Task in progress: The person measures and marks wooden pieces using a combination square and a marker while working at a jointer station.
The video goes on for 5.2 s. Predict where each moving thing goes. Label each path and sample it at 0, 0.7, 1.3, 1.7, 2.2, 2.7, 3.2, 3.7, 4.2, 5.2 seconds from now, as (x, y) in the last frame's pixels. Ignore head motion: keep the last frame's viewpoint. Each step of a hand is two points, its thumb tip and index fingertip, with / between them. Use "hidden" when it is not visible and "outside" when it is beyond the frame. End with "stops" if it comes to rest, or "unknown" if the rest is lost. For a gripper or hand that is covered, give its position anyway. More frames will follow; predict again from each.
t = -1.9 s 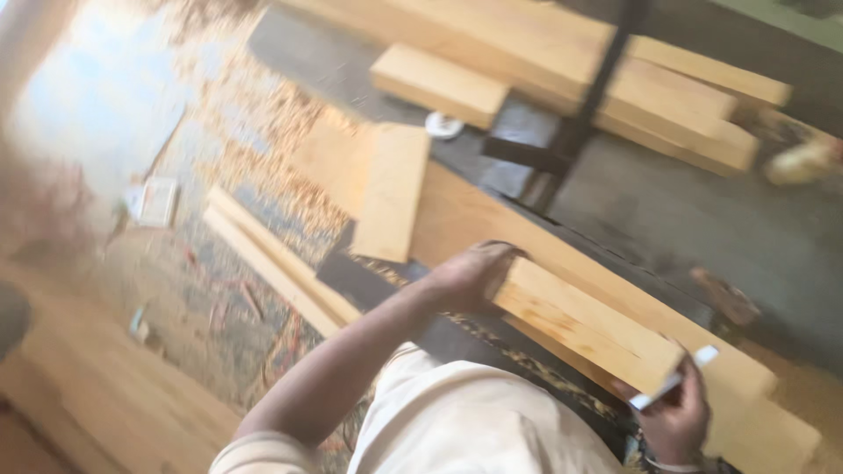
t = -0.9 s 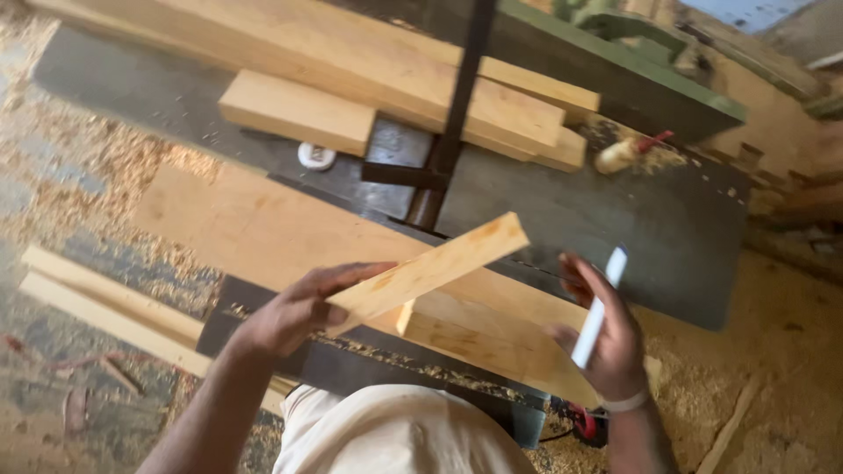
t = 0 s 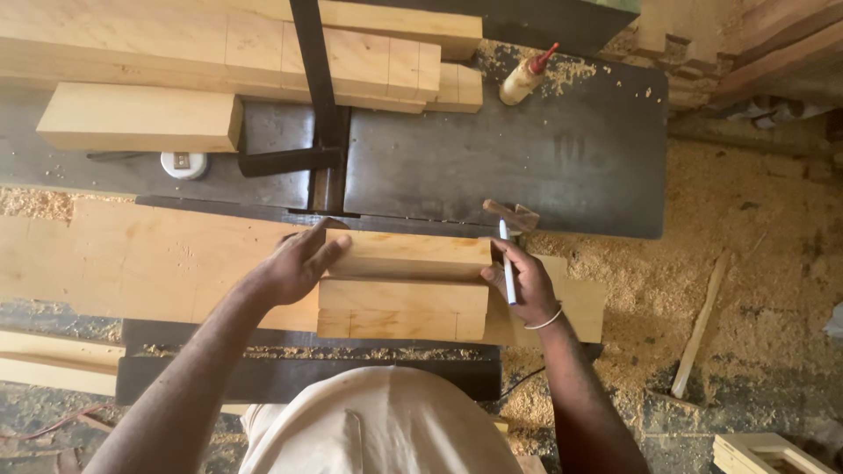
white marker pen: (507, 262) (529, 292) (511, 327) (512, 329) (509, 325) (527, 318) (523, 325) (541, 321) (572, 311) (474, 362)
short wooden block with marked lines: (402, 324) (402, 324) (401, 324) (410, 323) (402, 322) (408, 320) (414, 325) (423, 327) stops
short plain wooden block: (403, 294) (403, 294) (403, 295) (413, 295) (404, 295) (411, 291) (417, 295) (427, 299) stops
short wooden block with orange streaks: (408, 253) (422, 261) (407, 268) (416, 267) (408, 266) (412, 264) (421, 267) (428, 271) stops
short pale wooden block: (140, 118) (140, 118) (140, 118) (140, 118) (140, 118) (140, 118) (140, 118) (140, 118) (192, 154) (322, 313)
left hand: (347, 243)/(327, 222) (338, 246)/(305, 262) (361, 354)/(316, 278) (366, 341)/(324, 272) (364, 343)/(321, 275) (363, 339)/(325, 271) (359, 333)/(331, 267) (341, 350)/(296, 261) (156, 185)/(146, 135) (352, 367)/(347, 317)
right hand: (483, 274)/(490, 242) (500, 292)/(507, 267) (488, 324)/(502, 297) (481, 322)/(501, 295) (478, 320)/(500, 290) (512, 309)/(512, 284) (497, 321)/(509, 295) (510, 320)/(526, 289) (532, 320)/(541, 292) (434, 377)/(443, 326)

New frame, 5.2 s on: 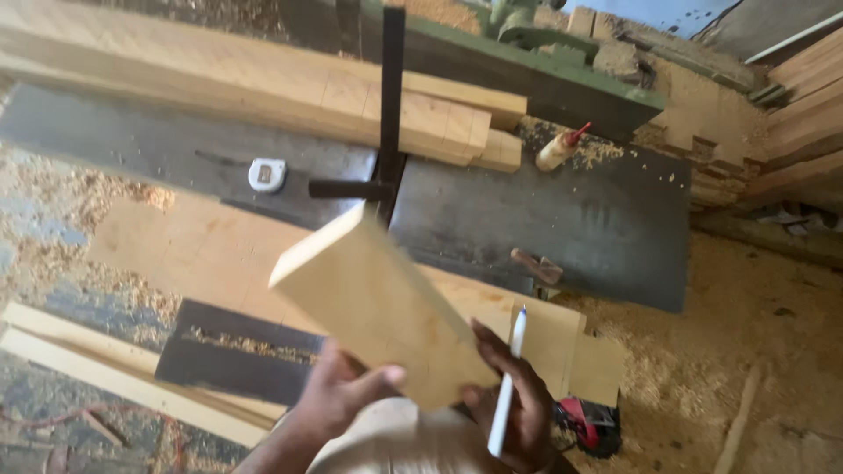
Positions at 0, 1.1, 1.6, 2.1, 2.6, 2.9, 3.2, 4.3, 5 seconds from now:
white marker pen: (507, 382) (628, 329) (557, 290) (572, 308) (568, 323) (584, 331) (588, 332) (496, 364) (494, 368)
short pale wooden block: (382, 309) (510, 237) (480, 248) (483, 267) (472, 266) (483, 271) (484, 270) (494, 279) (479, 278)
left hand: (393, 370)/(393, 328) (417, 251)/(411, 238) (418, 232)/(390, 261) (408, 259)/(398, 245) (403, 263)/(388, 240) (411, 267)/(404, 249) (413, 265)/(410, 248) (490, 268)/(464, 265) (429, 380)/(494, 273)
right hand: (468, 390)/(483, 343) (610, 320)/(594, 316) (536, 279)/(527, 289) (546, 305)/(542, 293) (538, 311)/(540, 305) (549, 320)/(557, 311) (552, 317)/(563, 309) (468, 379)/(480, 342) (465, 381)/(483, 359)

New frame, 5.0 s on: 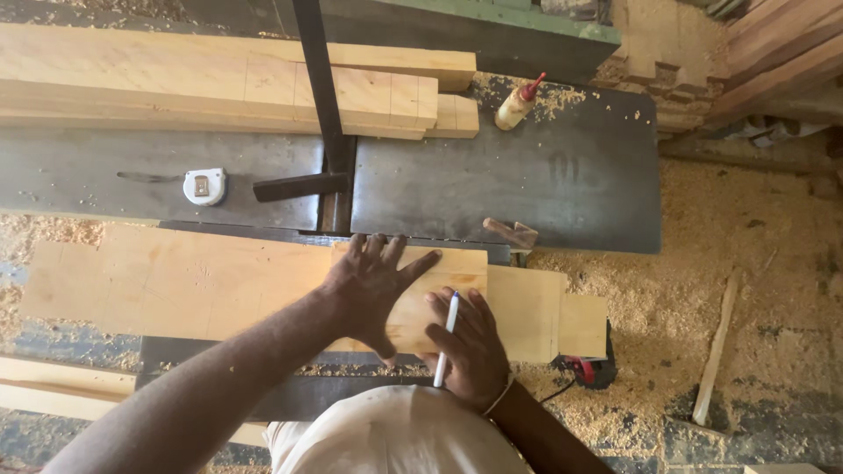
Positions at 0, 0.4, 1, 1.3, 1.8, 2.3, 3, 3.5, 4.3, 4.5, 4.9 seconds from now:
white marker pen: (447, 340) (506, 327) (495, 329) (498, 326) (519, 322) (528, 334) (547, 359) (510, 366) (445, 387) (552, 417) (638, 369)
dark metal try square: (328, 118) (328, 118) (328, 118) (328, 118) (328, 118) (342, 119) (77, 290) (153, 245) (205, 238) stops
short wooden block with marked lines: (408, 340) (408, 340) (408, 340) (408, 340) (408, 340) (408, 340) (408, 340) (408, 340) (379, 353) (444, 379) (525, 311)
left hand: (385, 364)/(433, 248) (371, 375)/(419, 256) (435, 371)/(428, 259) (433, 368)/(429, 260) (418, 295)/(398, 216) (321, 200)/(319, 174) (123, 346)/(79, 300) (207, 325)/(184, 295) (248, 305)/(228, 281) (307, 311)/(316, 289) (362, 348)/(364, 329)
right hand: (421, 357)/(434, 334) (483, 329)/(484, 300) (495, 340)/(484, 294) (499, 335)/(490, 290) (516, 327)/(511, 285) (518, 343)/(518, 305) (515, 347)/(515, 327) (470, 357)/(479, 343) (425, 393)/(417, 377) (494, 411)/(507, 398) (568, 345)/(594, 333)

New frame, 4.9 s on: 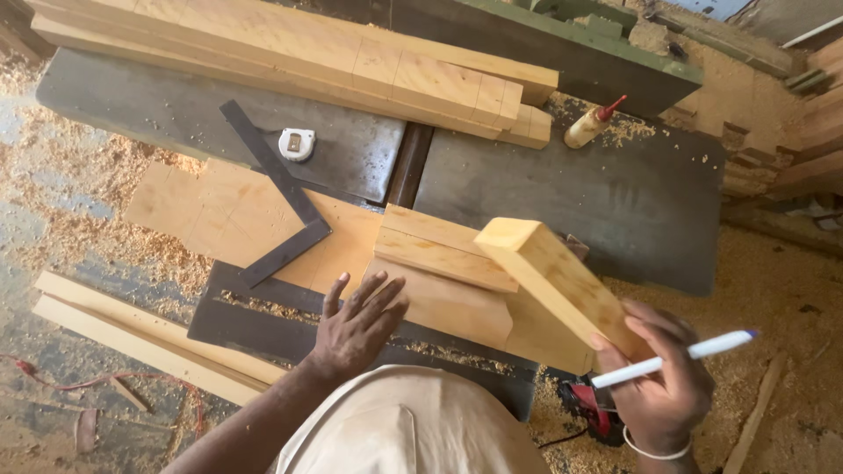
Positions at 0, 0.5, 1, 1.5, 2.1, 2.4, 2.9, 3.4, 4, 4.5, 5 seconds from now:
white marker pen: (673, 358) (552, 318) (495, 315) (521, 365) (514, 348) (520, 351) (511, 336) (518, 339) (534, 336) (543, 336) (531, 376)
short wooden block with marked lines: (564, 290) (453, 288) (437, 281) (442, 283) (442, 283) (442, 283) (442, 283) (442, 283) (442, 290) (440, 287) (437, 300)
short plain wooden block: (441, 307) (420, 339) (412, 339) (429, 317) (432, 309) (438, 311) (425, 313) (430, 313) (436, 317) (434, 312) (430, 326)
short pale wooden block: (441, 230) (441, 230) (441, 230) (441, 230) (441, 230) (441, 230) (441, 230) (441, 230) (455, 244) (453, 240) (451, 252)
left hand: (398, 317)/(405, 296) (374, 356)/(389, 323) (371, 361)/(381, 324) (387, 330)/(371, 278) (385, 315)/(353, 264) (388, 316)/(364, 267) (386, 322)/(359, 251) (390, 321)/(360, 253) (368, 303)/(375, 235) (369, 308)/(368, 235) (372, 331)/(353, 287)
right hand: (602, 332)/(630, 318) (495, 324)/(512, 297) (462, 311)/(468, 302) (475, 370)/(510, 328) (478, 336)/(502, 311) (484, 341)/(507, 314) (464, 343)/(512, 298) (476, 349)/(518, 298) (518, 341)/(541, 283) (530, 344)/(545, 289) (498, 362)/(517, 339)

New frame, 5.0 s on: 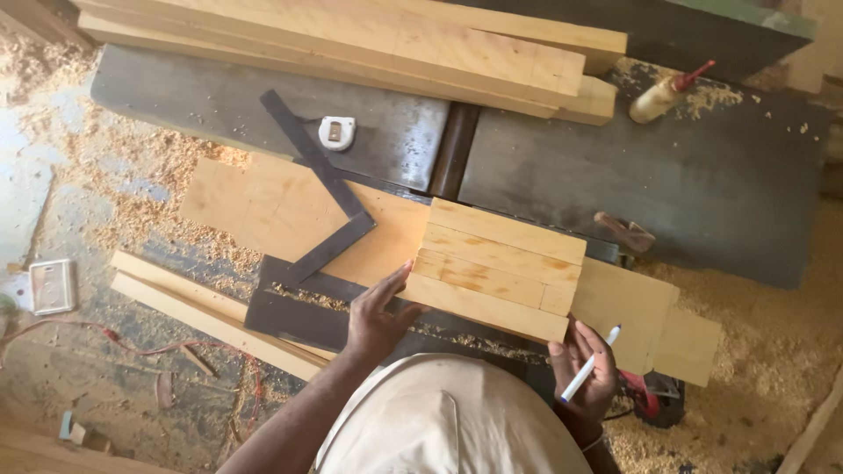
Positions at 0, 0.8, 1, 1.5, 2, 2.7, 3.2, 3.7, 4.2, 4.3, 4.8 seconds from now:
white marker pen: (591, 363) (656, 324) (652, 347) (534, 427) (590, 375) (596, 288) (586, 288) (586, 289) (593, 355) (587, 354) (595, 346)
dark metal try square: (333, 182) (342, 183) (309, 209) (408, 409) (496, 317) (468, 288) (472, 279) (470, 265) (468, 249) (465, 242) (458, 249)
short plain wooden block: (486, 308) (431, 289) stops
left hand: (424, 309)/(405, 263) (357, 252)/(337, 225) (340, 285)/(309, 261) outside/(427, 431) (557, 468)/(546, 430) (518, 371)/(529, 346) (519, 358)/(537, 340) (517, 359)/(514, 309) (534, 316)/(523, 295) (534, 313)/(526, 292) (523, 337)/(537, 314)
right hand: (556, 346)/(577, 323) (575, 329)/(617, 279) (582, 340)/(617, 294) outside/(483, 409) (556, 382)/(562, 344) (549, 339)/(564, 251) (546, 328)/(552, 257) (546, 316)/(552, 260) (541, 357)/(554, 323) (549, 351)/(553, 323) (556, 343)/(560, 326)

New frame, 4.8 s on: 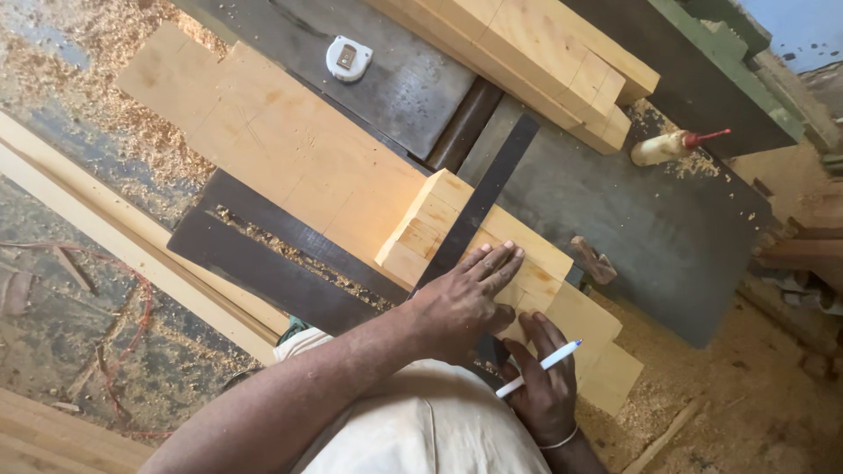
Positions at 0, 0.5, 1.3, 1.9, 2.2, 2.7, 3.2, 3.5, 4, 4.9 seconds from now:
white marker pen: (539, 369) (542, 367) (542, 368) (558, 370) (549, 293) (433, 261) (491, 224) (492, 228) (544, 195) (544, 200)
dark metal try square: (456, 242) (456, 243) (456, 244) (460, 242) (460, 239) (479, 217) (462, 232) (458, 246) stops
left hand: (475, 343)/(494, 324) (479, 341)/(491, 323) (479, 350)/(494, 327) (484, 343)/(494, 323) (471, 344)/(514, 319) (489, 340)/(522, 320) (469, 347)/(492, 326) (467, 351)/(493, 326) (467, 355)/(487, 335) (473, 352)/(489, 333)
right hand: (503, 355)/(512, 341) (491, 362)/(510, 341) (491, 365)/(510, 341) (514, 387)/(526, 347) (507, 295)/(496, 280) (412, 282)/(410, 281) (463, 242)/(455, 240) (468, 242)/(466, 234) (505, 191)/(520, 175) (495, 201)/(519, 188)

